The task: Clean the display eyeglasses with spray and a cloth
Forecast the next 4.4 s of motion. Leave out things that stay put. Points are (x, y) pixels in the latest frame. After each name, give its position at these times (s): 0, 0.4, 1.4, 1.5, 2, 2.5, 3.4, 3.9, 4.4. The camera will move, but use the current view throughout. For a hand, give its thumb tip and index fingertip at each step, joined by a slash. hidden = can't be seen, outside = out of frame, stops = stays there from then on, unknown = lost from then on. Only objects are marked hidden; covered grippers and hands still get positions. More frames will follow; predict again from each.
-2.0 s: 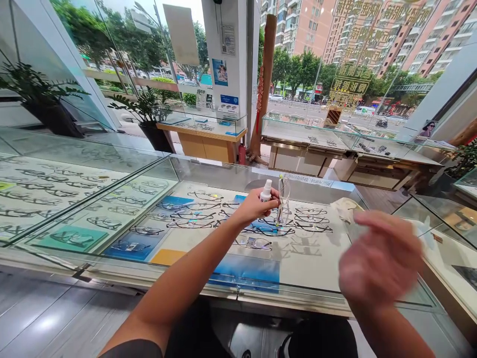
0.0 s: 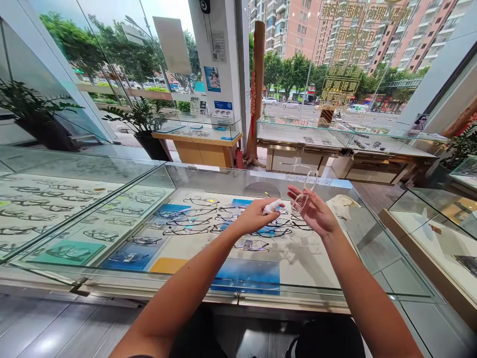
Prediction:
small white spray bottle: (273, 207) (261, 193) (259, 201) (258, 199) (260, 203) (269, 211) (244, 177) (240, 181) hidden
clear-framed eyeglasses: (304, 191) (322, 181) (272, 200) (271, 201) (278, 196) (284, 193) (310, 182) stops
left hand: (282, 214)/(284, 211) (268, 193)/(266, 187) (268, 192)/(261, 208) (268, 192)/(261, 207) (273, 199)/(263, 211) (281, 208)/(270, 218) (248, 184)/(245, 181) (248, 188)/(242, 182) (260, 178)/(250, 166)
right hand: (307, 191)/(305, 195) (326, 180)/(323, 183) (276, 208)/(275, 211) (276, 208)/(275, 211) (282, 203)/(282, 205) (285, 200)/(287, 201) (313, 185)/(314, 186) stops

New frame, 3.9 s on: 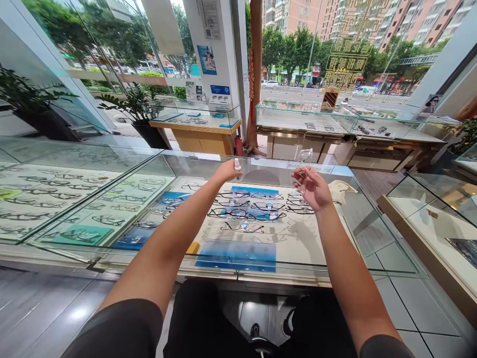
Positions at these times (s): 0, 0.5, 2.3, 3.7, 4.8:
clear-framed eyeglasses: (303, 166) (303, 165) (449, 252) outside (320, 160)
beige cleaning cloth: (339, 190) (339, 190) (339, 190) (347, 181) (265, 197)
left hand: (245, 175)/(238, 169) (255, 164)/(244, 152) (393, 256)/(391, 238) (356, 172)/(350, 175) (260, 166)/(260, 171)
right hand: (305, 170)/(305, 172) (306, 168)/(306, 171) outside/(454, 280) outside (329, 170)/(316, 175)

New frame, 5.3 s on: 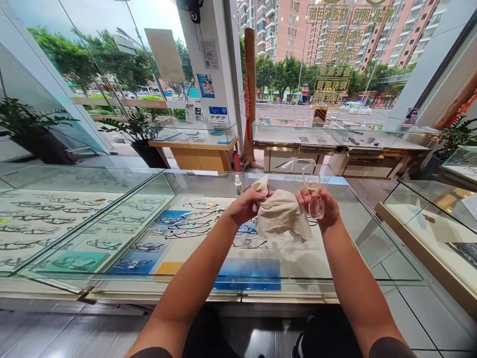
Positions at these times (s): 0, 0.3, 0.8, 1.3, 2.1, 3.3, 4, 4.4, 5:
clear-framed eyeglasses: (314, 194) (318, 192) (304, 202) (322, 195) (317, 216) (341, 205) (353, 195) (356, 185) (349, 187)
beige cleaning cloth: (282, 214) (284, 219) (290, 237) (281, 213) (276, 205) (290, 208) (298, 208) (298, 202) (292, 205)
left hand: (266, 197)/(267, 198) (267, 191)/(280, 209) (282, 214)/(286, 227) (276, 204)/(280, 199) (265, 189)/(273, 188) (266, 184)/(270, 189) (267, 185)/(262, 184) (272, 188)/(268, 180) (266, 184)/(264, 185)
right hand: (321, 193)/(313, 202) (324, 193)/(315, 201) (315, 207)/(308, 214) (329, 201)/(322, 206) (329, 222)/(317, 225) (356, 209)/(340, 212) (366, 196)/(352, 200) (365, 182)/(353, 185) (358, 182)/(347, 185)

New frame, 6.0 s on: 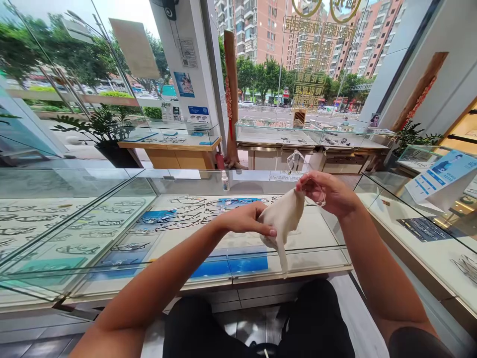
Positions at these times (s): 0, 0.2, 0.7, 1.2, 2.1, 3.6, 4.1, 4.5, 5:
clear-framed eyeglasses: (309, 180) (307, 188) (306, 203) (285, 230) (270, 196) (256, 169) (256, 170) (253, 169) (248, 152)
beige cleaning cloth: (282, 219) (280, 225) (265, 234) (268, 243) (266, 193) (263, 161) (263, 162) (259, 160) (250, 149)
left hand: (276, 237)/(274, 236) (278, 246)/(274, 242) (267, 221)/(269, 228) (274, 228)/(271, 226) (263, 183)/(255, 193) (263, 159)/(263, 159) (263, 160)/(263, 159) (260, 156)/(260, 156) (250, 147)/(252, 149)
right hand: (310, 175)/(302, 181) (308, 181)/(303, 188) (309, 198)/(301, 205) (290, 231)/(282, 236) (271, 196)/(268, 203) unknown

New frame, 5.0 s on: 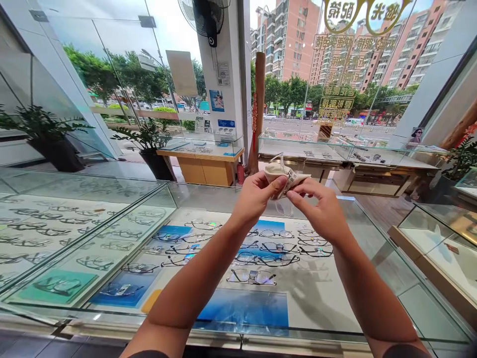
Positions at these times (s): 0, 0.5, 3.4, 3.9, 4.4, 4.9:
clear-framed eyeglasses: (282, 183) (281, 192) (286, 210) (284, 203) (281, 206) (283, 192)
beige cleaning cloth: (285, 179) (285, 173) (293, 193) (294, 195) (288, 198) (285, 181)
left hand: (286, 179)/(287, 178) (284, 174)/(284, 167) (294, 197)/(289, 183) (289, 183)/(289, 188) (299, 202)/(287, 193) (290, 187)/(289, 175)
right hand: (289, 193)/(288, 199) (281, 189)/(277, 192) unknown

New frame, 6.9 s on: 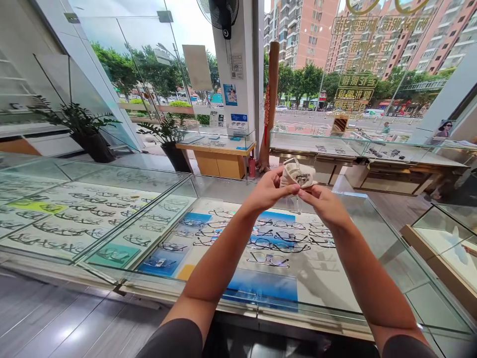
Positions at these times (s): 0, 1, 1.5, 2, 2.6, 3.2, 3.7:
clear-framed eyeglasses: (294, 187) (299, 188) (296, 190) (295, 192) (302, 176) stops
beige cleaning cloth: (297, 176) (297, 175) (294, 178) (291, 174) (298, 190) stops
left hand: (304, 192)/(302, 176) (305, 185)/(298, 175) (295, 184)/(295, 179) (289, 167)/(293, 174) (302, 182)/(298, 197) (309, 192)/(302, 193) (306, 180)/(306, 186)
right hand: (297, 193)/(291, 189) (301, 190)/(294, 192) (302, 189)/(299, 194) (294, 190)/(290, 190) (307, 175)/(302, 178) (309, 170)/(302, 174) (309, 172)/(304, 175)

